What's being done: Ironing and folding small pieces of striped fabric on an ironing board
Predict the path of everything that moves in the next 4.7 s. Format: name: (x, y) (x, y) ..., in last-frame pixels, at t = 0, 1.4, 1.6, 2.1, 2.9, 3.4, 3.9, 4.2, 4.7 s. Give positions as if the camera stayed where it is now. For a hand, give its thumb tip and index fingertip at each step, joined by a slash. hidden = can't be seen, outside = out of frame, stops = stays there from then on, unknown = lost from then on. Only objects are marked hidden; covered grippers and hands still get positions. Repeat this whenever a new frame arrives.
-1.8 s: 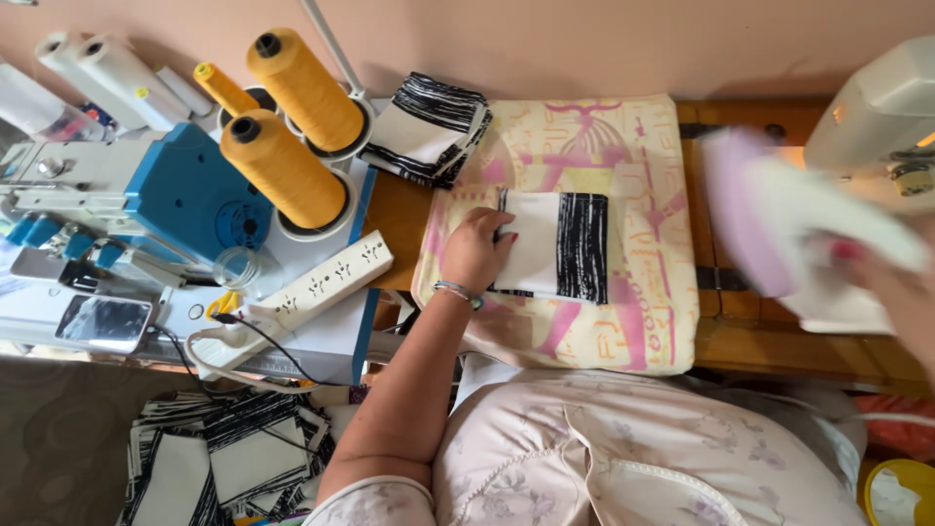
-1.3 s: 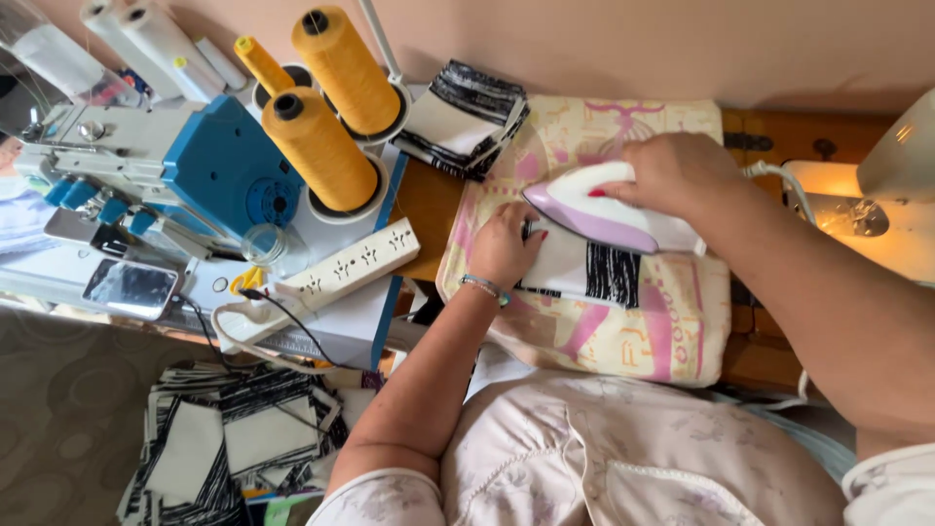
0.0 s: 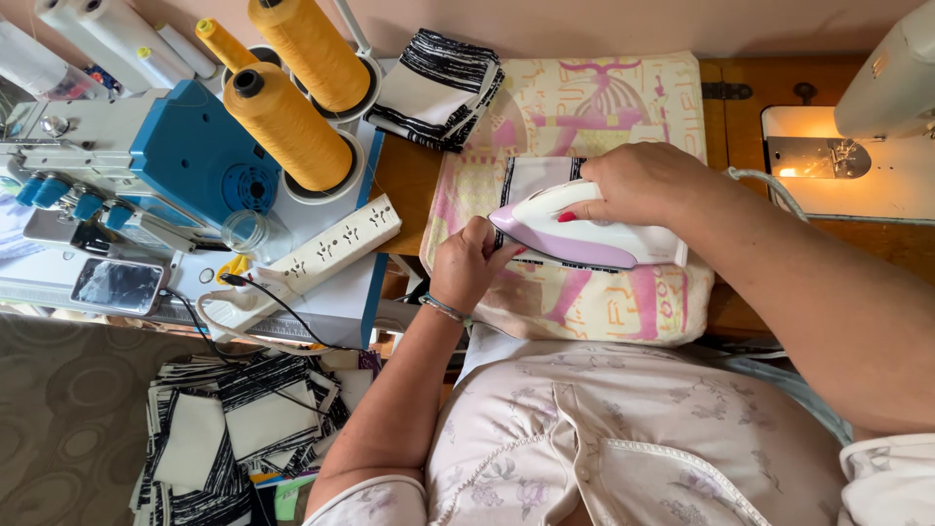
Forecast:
white and lilac iron: (587, 231) (606, 261) (571, 260) (565, 264) (562, 263) (563, 263) (584, 256) (564, 207) (633, 175)
black and white striped fabric piece: (544, 183) (582, 187) (582, 187) (582, 187) (582, 187) (582, 187) (582, 187) (582, 187) (583, 201)
left hand: (517, 252)/(485, 245) (471, 182)/(466, 189) (468, 184)/(462, 190) (467, 189)/(465, 194) (466, 186)/(469, 194) (467, 186)/(469, 195) (464, 186)/(466, 193) (468, 188)/(469, 196) (509, 220)/(504, 207)
right hand: (565, 216)/(601, 200) (591, 252)/(620, 231) (560, 253)/(586, 230) (558, 253)/(578, 231) (557, 253)/(577, 229) (558, 254)/(580, 230) (568, 246)/(595, 221) (555, 197)/(581, 171) (623, 149)/(651, 132)

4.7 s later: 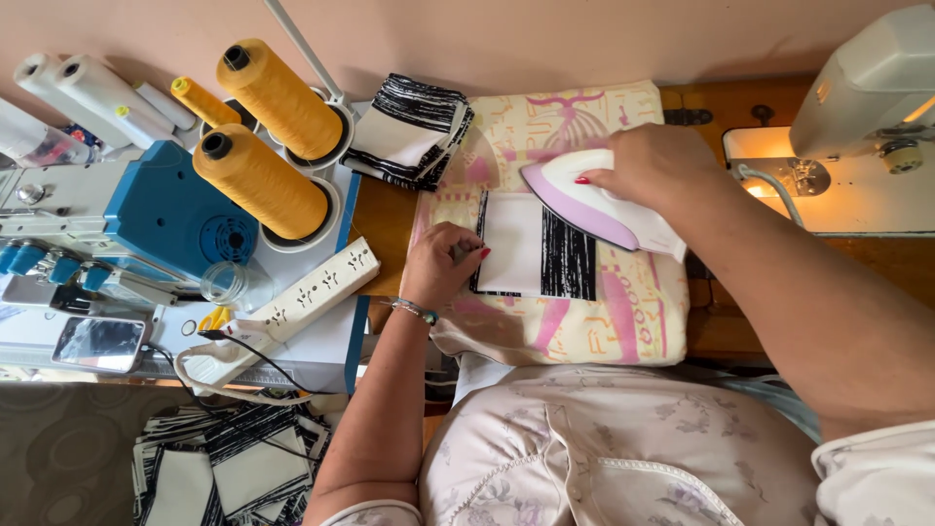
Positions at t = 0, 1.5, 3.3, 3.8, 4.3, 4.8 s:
white and lilac iron: (602, 202) hidden hidden hidden hidden outside
black and white striped fabric piece: (535, 245) (548, 228) (404, 135) stops
black and white striped fabric piece: hidden hidden (237, 468) (237, 464) (162, 429) (584, 418)
left hand: (486, 252)/(480, 239) (514, 208)/(536, 179) (239, 464)/(211, 476) (218, 463)/(208, 465) (174, 513)/(169, 488) (465, 377)/(494, 349)
right hand: (588, 178)/(615, 159) (874, 301)/(886, 328) unknown

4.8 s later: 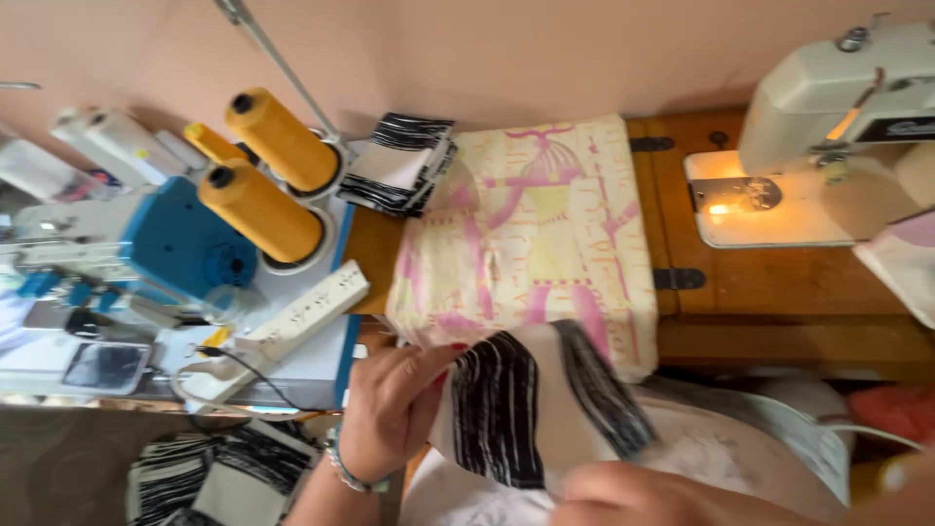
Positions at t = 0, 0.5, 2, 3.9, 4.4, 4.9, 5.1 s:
white and lilac iron: (906, 266) (906, 266) (906, 266) (906, 266) (906, 266) (763, 288) (629, 259)
black and white striped fabric piece: (541, 409) (517, 396) (525, 261) (524, 200) stops
left hand: (432, 376)/(458, 349) (550, 337)/(561, 319) (460, 300)/(468, 292) (442, 233)/(458, 199) (439, 261)/(441, 233) (445, 254)/(441, 226) (444, 254)/(441, 226)
right hand: outside (555, 423)/(512, 283) (643, 279)/(629, 276) unknown

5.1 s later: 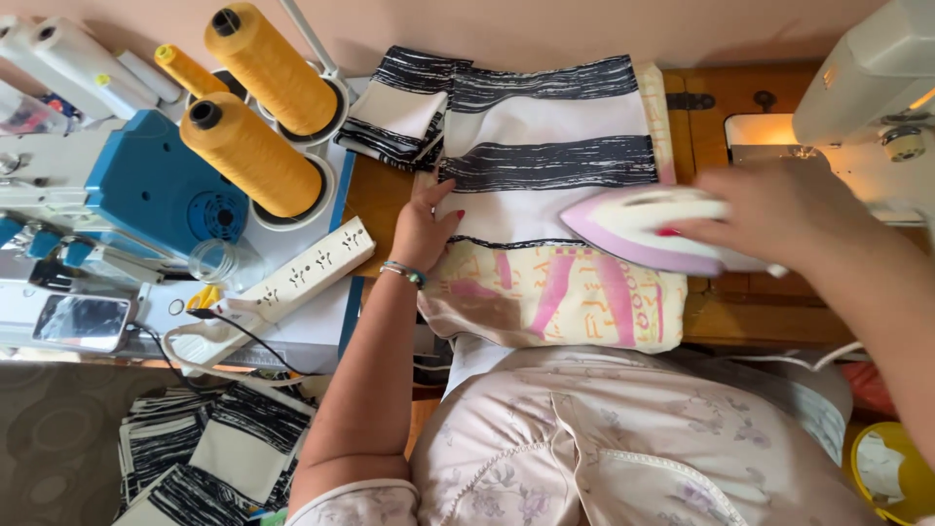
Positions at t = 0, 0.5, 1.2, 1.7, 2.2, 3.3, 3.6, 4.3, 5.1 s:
white and lilac iron: (665, 231) (641, 223) (552, 238) (487, 244) (592, 232) (522, 237) (472, 242) (658, 229) (713, 251)
black and white striped fabric piece: (546, 155) (546, 156) (545, 152) (542, 146) (542, 146) (542, 146) (542, 146) (547, 157) (535, 189)
left hand: (457, 213)/(454, 182) (450, 215)/(450, 182) (444, 214)/(447, 182) (427, 207)/(414, 162) (420, 205)/(405, 174) (376, 208)/(378, 190) (404, 242)/(387, 211) (503, 253)/(517, 238) (513, 284)/(523, 257)
right hand: (682, 228)/(712, 214) (627, 220)/(669, 197) (541, 234)/(569, 205) (461, 234)/(492, 209) (572, 224)/(602, 200) (510, 230)/(540, 202) (458, 235)/(492, 207) (645, 207)/(669, 190) (703, 203)/(726, 230)

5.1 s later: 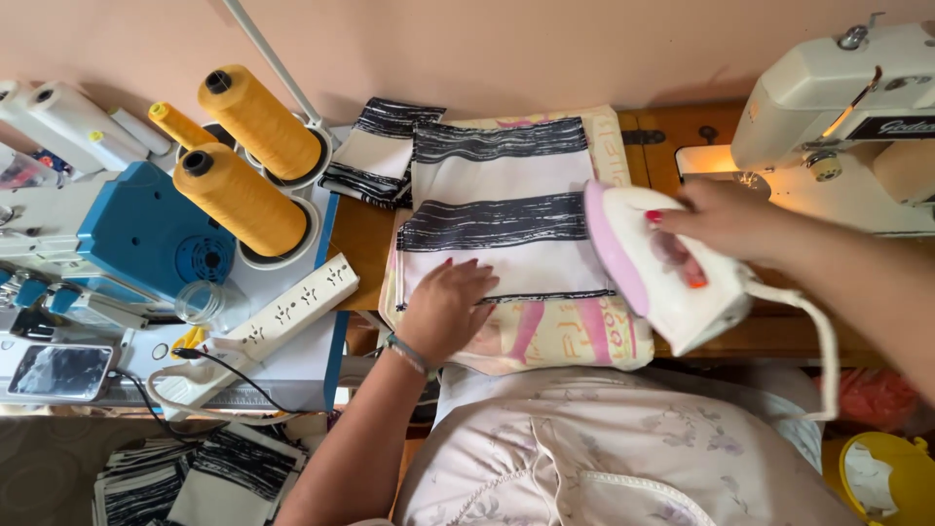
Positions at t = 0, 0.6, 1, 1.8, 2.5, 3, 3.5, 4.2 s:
white and lilac iron: (665, 263) (587, 162) (585, 169) (593, 190) (529, 139) (568, 131) (550, 139) (535, 214)
black and white striped fabric piece: (504, 216) (501, 208) (504, 211) (498, 208) (501, 204) (505, 203) (500, 205) (493, 182)
left hand: (490, 306)/(499, 281) (476, 258)/(466, 236) (473, 258)/(465, 235) (465, 258)/(460, 234) (467, 257)/(462, 235) (466, 259)/(462, 238) (459, 254)/(456, 233) (440, 256)/(444, 221)
right hand: (654, 222)/(676, 245) (578, 109)/(593, 101) (574, 122)/(589, 126) (579, 140)/(591, 131) (507, 117)/(494, 103) (555, 106)/(561, 91) (533, 141)/(550, 118) (518, 210)/(525, 187)

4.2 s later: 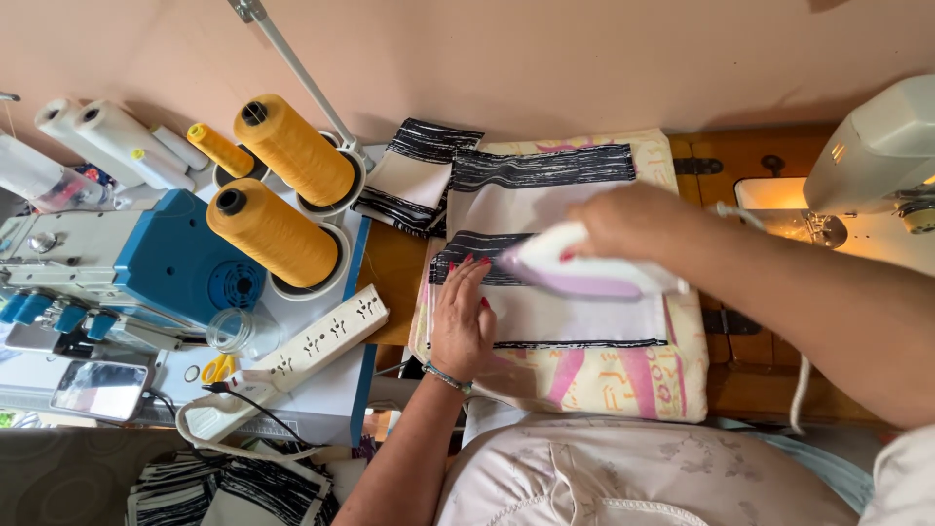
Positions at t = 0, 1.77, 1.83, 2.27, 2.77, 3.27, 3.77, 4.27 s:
white and lilac iron: (587, 264) outside outside outside outside outside outside outside
black and white striped fabric piece: (544, 231) (600, 267) (631, 294) (635, 410) (574, 159) (550, 235) (547, 227) (554, 234)
left hand: (481, 303)/(487, 265) (537, 298)/(576, 254) (572, 351)/(647, 324) (521, 353)/(558, 339) (430, 199)/(451, 214) (454, 318)/(467, 303) (595, 338)/(614, 330) (452, 286)/(448, 250)
right hand: (566, 255)/(574, 227) (918, 429)/(923, 390) (862, 448)/(883, 402) (731, 355)/(724, 335) (748, 205)/(731, 192) (725, 386)/(716, 362) unknown

